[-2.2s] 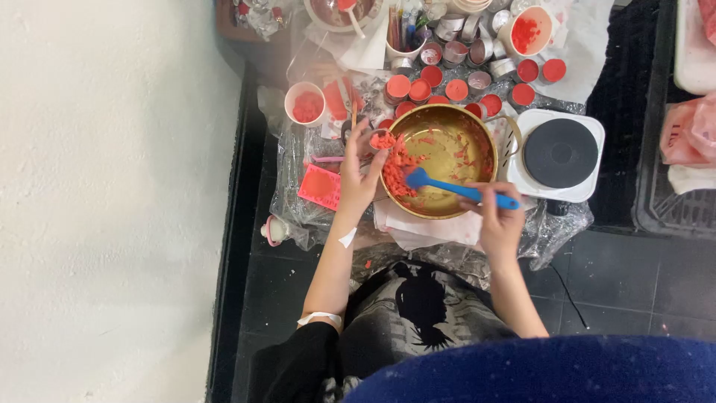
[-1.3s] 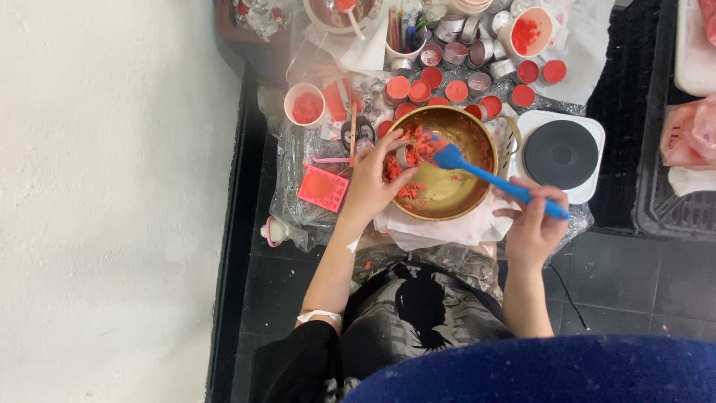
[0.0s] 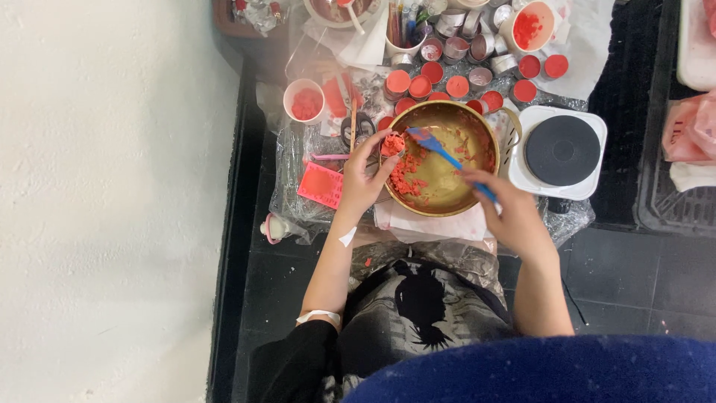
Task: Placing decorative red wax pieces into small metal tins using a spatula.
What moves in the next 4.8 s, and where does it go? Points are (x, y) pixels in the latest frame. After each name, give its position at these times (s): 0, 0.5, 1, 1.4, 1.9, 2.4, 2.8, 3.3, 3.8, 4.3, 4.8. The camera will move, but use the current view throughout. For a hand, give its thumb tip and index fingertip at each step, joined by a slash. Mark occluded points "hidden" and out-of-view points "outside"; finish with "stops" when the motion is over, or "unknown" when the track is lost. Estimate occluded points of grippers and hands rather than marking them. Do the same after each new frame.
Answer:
blue silicone spatula: (454, 163) (448, 162) (437, 153) (437, 153) (437, 153) (437, 153) (437, 153) (453, 154) (440, 185) (451, 180) (487, 157)
small metal tin with red wax: (393, 144) (394, 146) (390, 146) (392, 150) (422, 154) (421, 151) (419, 154) (391, 143) (393, 140) (399, 138) (429, 151)
left hand: (397, 157)/(389, 130) (398, 159)/(390, 132) (395, 158)/(387, 132) (398, 165)/(388, 134) (426, 172)/(419, 137) (425, 168)/(409, 120) (425, 172)/(409, 131) (399, 154)/(385, 133) (402, 151)/(384, 132) (409, 151)/(393, 127) (435, 168)/(414, 130)
right hand: (477, 193)/(469, 176) (454, 192)/(444, 171) (403, 190)/(390, 173) (423, 179)/(421, 167) (429, 165)/(427, 144) (448, 153)/(451, 144) (443, 155)/(439, 147) (455, 162)/(454, 148) (446, 191)/(438, 179) (456, 190)/(450, 177) (479, 169)/(480, 149)

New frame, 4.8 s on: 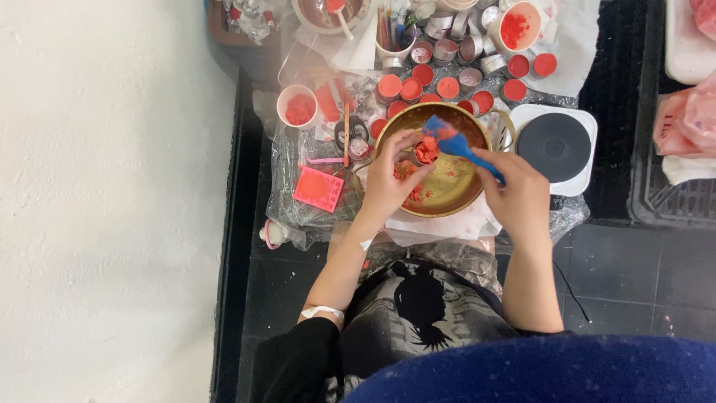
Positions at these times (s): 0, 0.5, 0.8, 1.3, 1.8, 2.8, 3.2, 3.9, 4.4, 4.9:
blue silicone spatula: (477, 160) (469, 164) (475, 167) (486, 164) (477, 166) (480, 173) (474, 182) (482, 178) (467, 199) (440, 181)
small metal tin with red wax: (426, 152) (423, 150) (424, 154) (421, 151) (423, 155) (422, 159) (419, 160) (413, 156) (387, 146) (386, 149)
left hand: (432, 168)/(410, 131) (429, 163)/(414, 138) (431, 169)/(417, 138) (420, 169)/(421, 135) (425, 170)/(414, 142) (424, 175)/(416, 145) (423, 176)/(409, 153) (416, 170)/(408, 151) (397, 160)/(377, 137) (395, 162)/(377, 142)
right hand: (477, 169)/(476, 149) (475, 172)/(469, 160) (489, 180)/(473, 165) (481, 172)/(480, 157) (476, 177)/(472, 160) (475, 185)/(474, 169) (476, 200)/(469, 181) (471, 195)/(469, 176) (462, 202)/(452, 194) (434, 189)/(424, 174)

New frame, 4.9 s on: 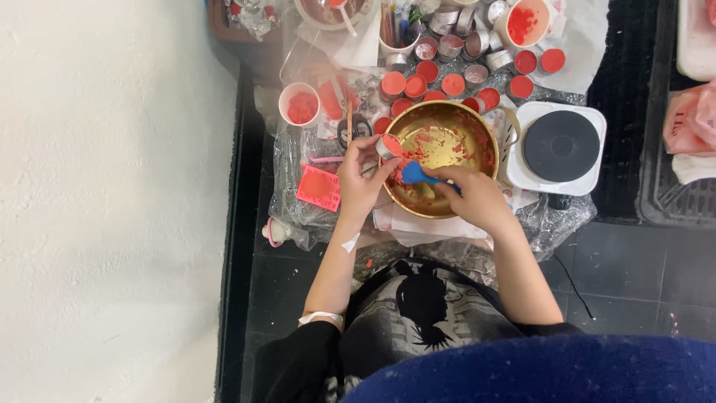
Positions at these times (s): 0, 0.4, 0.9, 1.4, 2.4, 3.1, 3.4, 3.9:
blue silicone spatula: (443, 182) (476, 166) (482, 154) (492, 159) (505, 162) (476, 166) (463, 172) (491, 168)
small metal tin with red wax: (388, 148) (399, 155) (440, 143) (441, 145) (433, 152) (427, 160) (417, 160) (416, 149)
left hand: (397, 161)/(380, 140) (408, 168)/(390, 144) (444, 162)/(431, 133) (441, 164)/(431, 135) (426, 168)/(424, 138) (411, 156)/(429, 148) (405, 152)/(419, 144) (395, 147)/(412, 137)
right hand: (437, 188)/(427, 172) (475, 177)/(468, 155) (490, 166)/(484, 147) (499, 171)/(493, 158) (516, 171)/(511, 155) (476, 172)/(475, 155) (466, 181)/(458, 169) (491, 181)/(490, 160)

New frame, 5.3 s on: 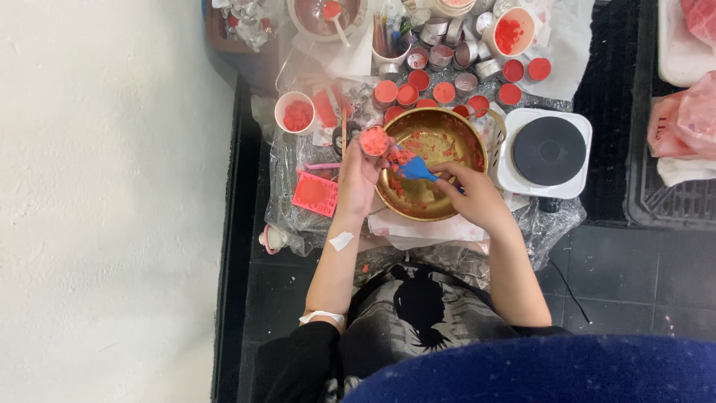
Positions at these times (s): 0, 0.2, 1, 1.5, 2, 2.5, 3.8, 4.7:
blue silicone spatula: (442, 180) (460, 175) (466, 175) (474, 170) (471, 176) (495, 183) (431, 178) (483, 168)
small metal tin with red wax: (374, 142) (382, 143) (424, 148) (428, 153) (429, 154) (434, 168) (371, 137) (433, 149)
left hand: (355, 144)/(376, 133) (369, 146)/(377, 130) (415, 151)/(419, 141) (416, 156)/(421, 140) (425, 165)/(421, 146) (423, 174)/(429, 154) (356, 144)/(364, 124) (424, 160)/(424, 138)
right hand: (437, 185)/(431, 170) (455, 185)/(449, 166) (469, 180)/(464, 164) (478, 176)/(475, 161) (472, 183)/(465, 169) (495, 193)/(490, 177) (425, 175)/(418, 167) (483, 173)/(479, 155)

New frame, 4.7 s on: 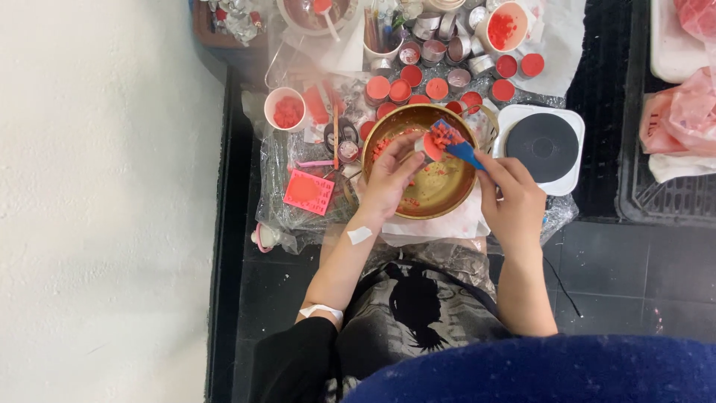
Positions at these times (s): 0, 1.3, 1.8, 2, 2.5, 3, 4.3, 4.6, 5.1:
blue silicone spatula: (479, 166) (476, 166) (475, 183) (489, 179) (482, 185) (481, 185) (473, 174) stops
small metal tin with red wax: (428, 147) (425, 153) (415, 150) (417, 160) (413, 169) (406, 165) (432, 171) (425, 164) (407, 146)
left hand: (420, 157)/(419, 135) (411, 154)/(418, 140) (414, 161)/(409, 140) (419, 170)/(419, 147) (414, 180)/(416, 165) (399, 174)/(410, 157) (426, 185)/(423, 150) (423, 177)/(419, 145) (389, 148)/(399, 130)
right hand: (479, 170)/(475, 153) (475, 174)/(474, 158) (474, 189)/(467, 172) (488, 184)/(486, 168) (476, 188)/(473, 172) (477, 188)/(474, 173) (472, 180)/(471, 161) (470, 186)/(468, 170) (467, 184)/(469, 166)

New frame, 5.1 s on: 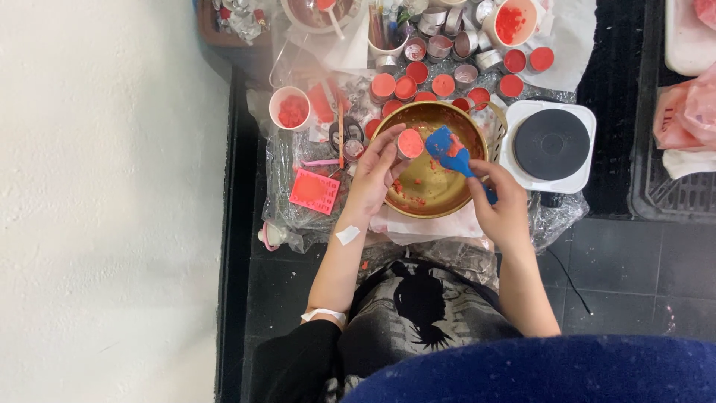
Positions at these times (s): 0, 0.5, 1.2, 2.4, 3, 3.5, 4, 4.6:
blue silicone spatula: (472, 175) (466, 185) (466, 183) (471, 171) (471, 171) (471, 171) (471, 171) (455, 165)
small metal tin with red wax: (409, 143) (408, 145) (407, 146) (421, 165) (420, 161) (420, 160) (419, 161) (405, 158)
left hand: (391, 145)/(401, 126) (388, 145)/(401, 134) (393, 148)/(396, 133) (413, 177)/(411, 140) (416, 175)/(410, 141) (419, 174)/(409, 142) (417, 171)/(406, 144) (410, 174)/(395, 142)
right hand: (469, 181)/(471, 163) (468, 190)/(469, 172) (467, 188)/(468, 173) (442, 175)/(433, 150) (439, 185)/(437, 147) (434, 190)/(426, 153) (431, 183)/(445, 142) (448, 168)/(457, 168)

